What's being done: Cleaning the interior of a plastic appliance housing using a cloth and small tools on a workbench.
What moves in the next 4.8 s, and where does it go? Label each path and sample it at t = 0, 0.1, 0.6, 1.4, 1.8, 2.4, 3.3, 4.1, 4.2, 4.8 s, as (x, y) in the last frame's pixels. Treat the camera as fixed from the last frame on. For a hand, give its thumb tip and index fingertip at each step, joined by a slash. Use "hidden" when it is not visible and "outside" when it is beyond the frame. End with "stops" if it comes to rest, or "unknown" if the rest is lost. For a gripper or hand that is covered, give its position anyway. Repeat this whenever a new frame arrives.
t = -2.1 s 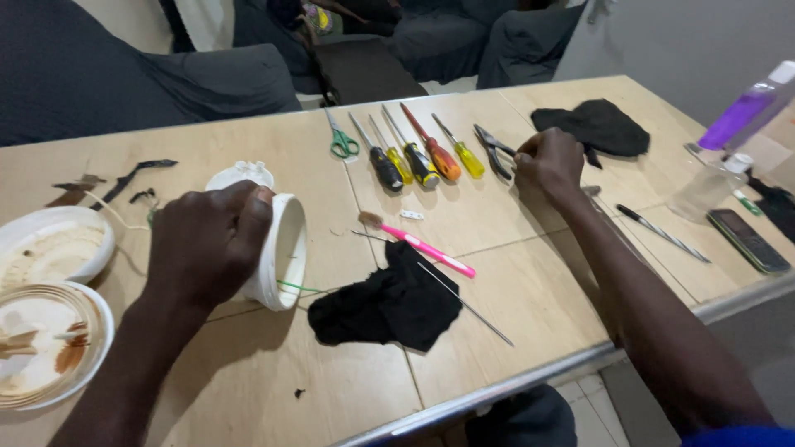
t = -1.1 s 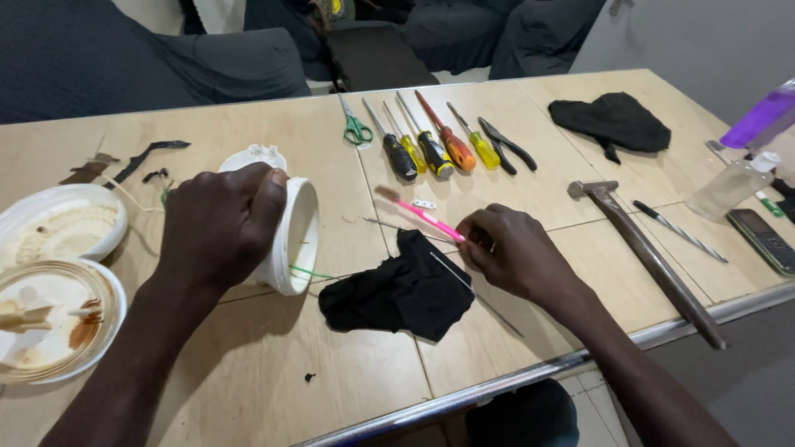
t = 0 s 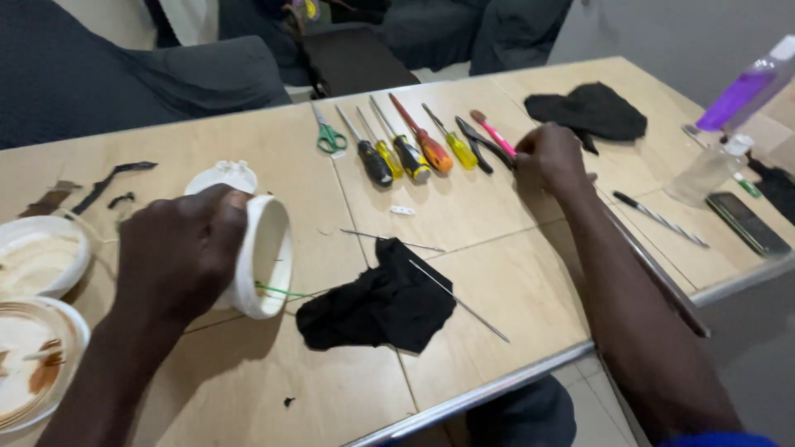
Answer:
white plastic appliance housing: (257, 257) (257, 259) (253, 258) (258, 255) (259, 254) (256, 254) (262, 256) (262, 257) (262, 261) (253, 284)
long thin metal rod: (458, 300) (458, 300) (458, 300) (489, 216) (481, 196) stops
thin metal rod: (393, 241) (393, 241) (393, 241) (393, 241) (393, 241) (423, 239) (450, 200) (456, 203) stops
metal hammer: (648, 258) (648, 258) (648, 258) (648, 258) (648, 258) (648, 258) (648, 258) (648, 258) (627, 245) (309, 300)
left hand: (235, 201)/(242, 217) (232, 200)/(234, 225) (230, 199)/(232, 225) (235, 195)/(228, 226) (238, 196)/(228, 228) (232, 195)/(228, 228) (241, 198)/(249, 212) (242, 200)/(243, 219) (243, 202)/(241, 223) (237, 201)/(245, 213)
right hand: (515, 159)/(514, 154) (517, 159)/(515, 154) (487, 207)/(481, 200) (502, 229)/(503, 232) (484, 202)/(489, 206) (467, 258)/(474, 258) (465, 216)/(470, 220) (541, 218)/(538, 211) (620, 262)/(650, 249) unknown

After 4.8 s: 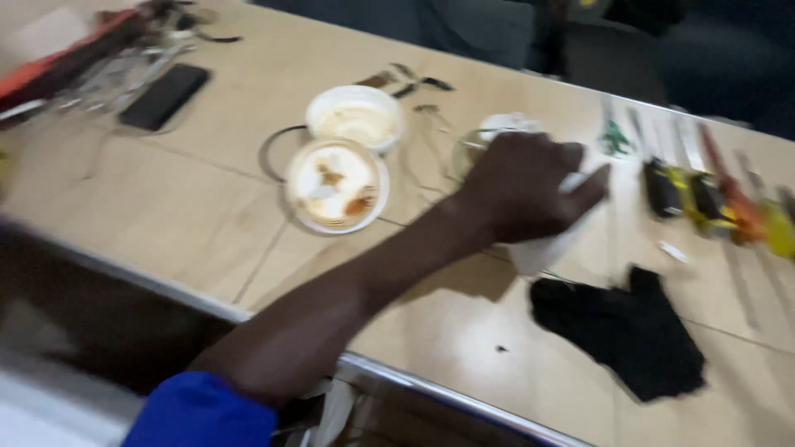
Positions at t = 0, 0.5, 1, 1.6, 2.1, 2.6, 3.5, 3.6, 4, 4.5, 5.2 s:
white plastic appliance housing: (547, 242) (512, 247) (570, 232) (559, 249) (589, 231) (589, 229) (629, 247) (630, 248) (637, 250) (643, 262) (642, 278)
black cleaning cloth: (624, 330) (624, 330) (624, 330) (624, 330) (624, 330) (670, 304) (560, 252) (559, 256) (558, 256) (569, 271) (580, 287)
metal hammer: (652, 293) (244, 84) (270, 97) (263, 120) stops
left hand: (613, 172)/(567, 180) (392, 106)/(352, 41) (604, 166)/(572, 179) (611, 181)/(575, 186) (615, 178)/(602, 190) (601, 162)/(614, 185) (661, 202)/(654, 217) (663, 199)/(650, 216) (681, 208)/(661, 224) (694, 219)/(663, 232) (690, 242)/(666, 251)

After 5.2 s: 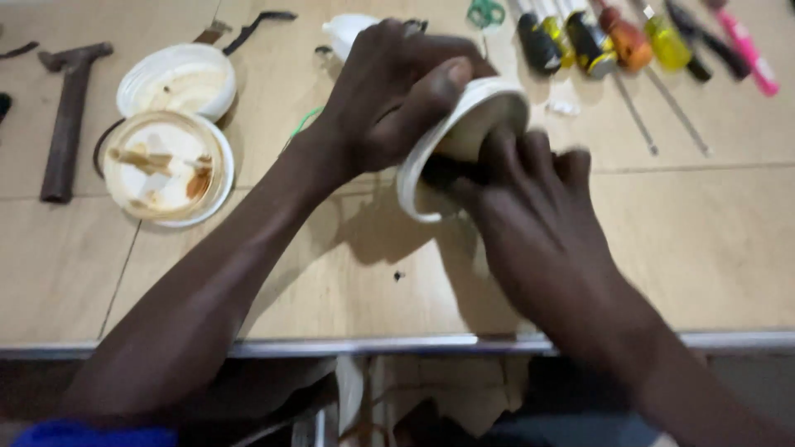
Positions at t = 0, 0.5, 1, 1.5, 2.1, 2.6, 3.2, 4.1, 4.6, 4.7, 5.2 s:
white plastic appliance housing: (453, 134) (445, 122) (444, 141) (445, 136) (445, 106) (439, 121) (439, 117) (434, 117) (448, 123) (446, 129) (444, 137)
black cleaning cloth: (447, 174) (432, 156) (440, 184) (516, 202) (441, 136) (428, 165) (429, 155) (461, 176) (436, 193) (444, 213) (519, 165)
left hand: (461, 60)/(485, 91) (444, 46)/(473, 78) (451, 54)/(466, 91) (444, 42)/(455, 87) (443, 40)/(472, 78) (434, 40)/(460, 82) (443, 44)/(451, 87) (440, 40)/(450, 84) (451, 50)/(470, 86) (452, 51)/(473, 85) (445, 44)/(465, 80)
right hand: (488, 223)/(436, 180) (484, 201)/(422, 164) (484, 231)/(425, 190) (577, 264)/(487, 197) (464, 176)/(428, 159) (466, 213)/(414, 171) (472, 214)/(424, 166) (430, 183)/(428, 168) (437, 194)/(427, 194) (444, 206)/(441, 212) (469, 228)/(442, 179)

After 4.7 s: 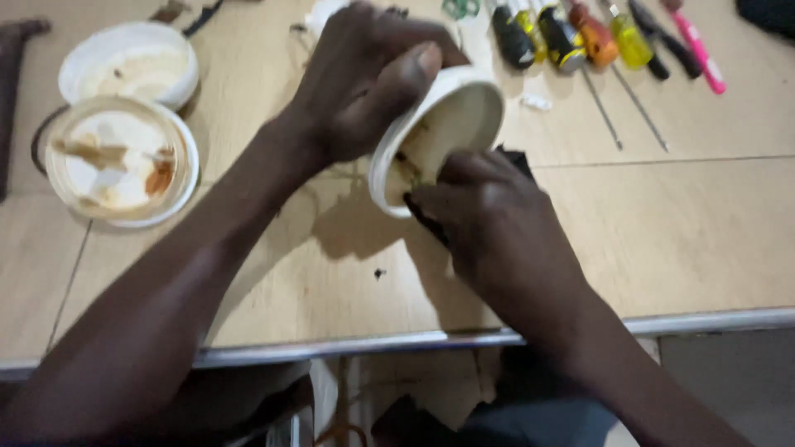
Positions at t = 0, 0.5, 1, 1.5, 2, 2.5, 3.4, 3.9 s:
white plastic appliance housing: (432, 134) (430, 142) (438, 136) (404, 122) (395, 120) (397, 109) (401, 109) (410, 116)
black cleaning cloth: (429, 217) (501, 169) (507, 158) (528, 218) (553, 189) (511, 164) (526, 175) (430, 148)
left hand: (440, 57)/(457, 90) (433, 49)/(448, 84) (441, 44)/(437, 90) (379, 28)/(423, 62) (361, 23)/(416, 61) (375, 26)/(431, 68) (384, 21)/(419, 67) (402, 26)/(422, 69)
right hand: (429, 210)/(425, 216) (453, 232)/(426, 183) (487, 238)/(429, 176) (534, 227)/(508, 187) (571, 129)/(616, 131) (446, 205)/(385, 170) (427, 246)/(396, 191) (446, 222)/(407, 193)

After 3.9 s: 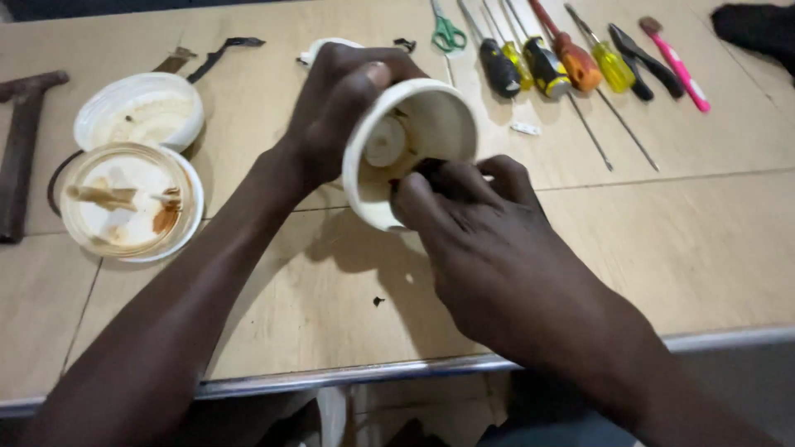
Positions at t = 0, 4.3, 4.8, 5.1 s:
white plastic appliance housing: (407, 147) (440, 121) (396, 151) (395, 141)
black cleaning cloth: (429, 174) (470, 191) (510, 230) (515, 227)
left hand: (396, 67)/(418, 101) (417, 86)/(415, 100) (369, 68)/(416, 104) (339, 81)/(374, 77)
right hand: (447, 244)/(408, 218) (479, 257)/(468, 201) (544, 214)/(542, 194) (548, 210)/(540, 192)

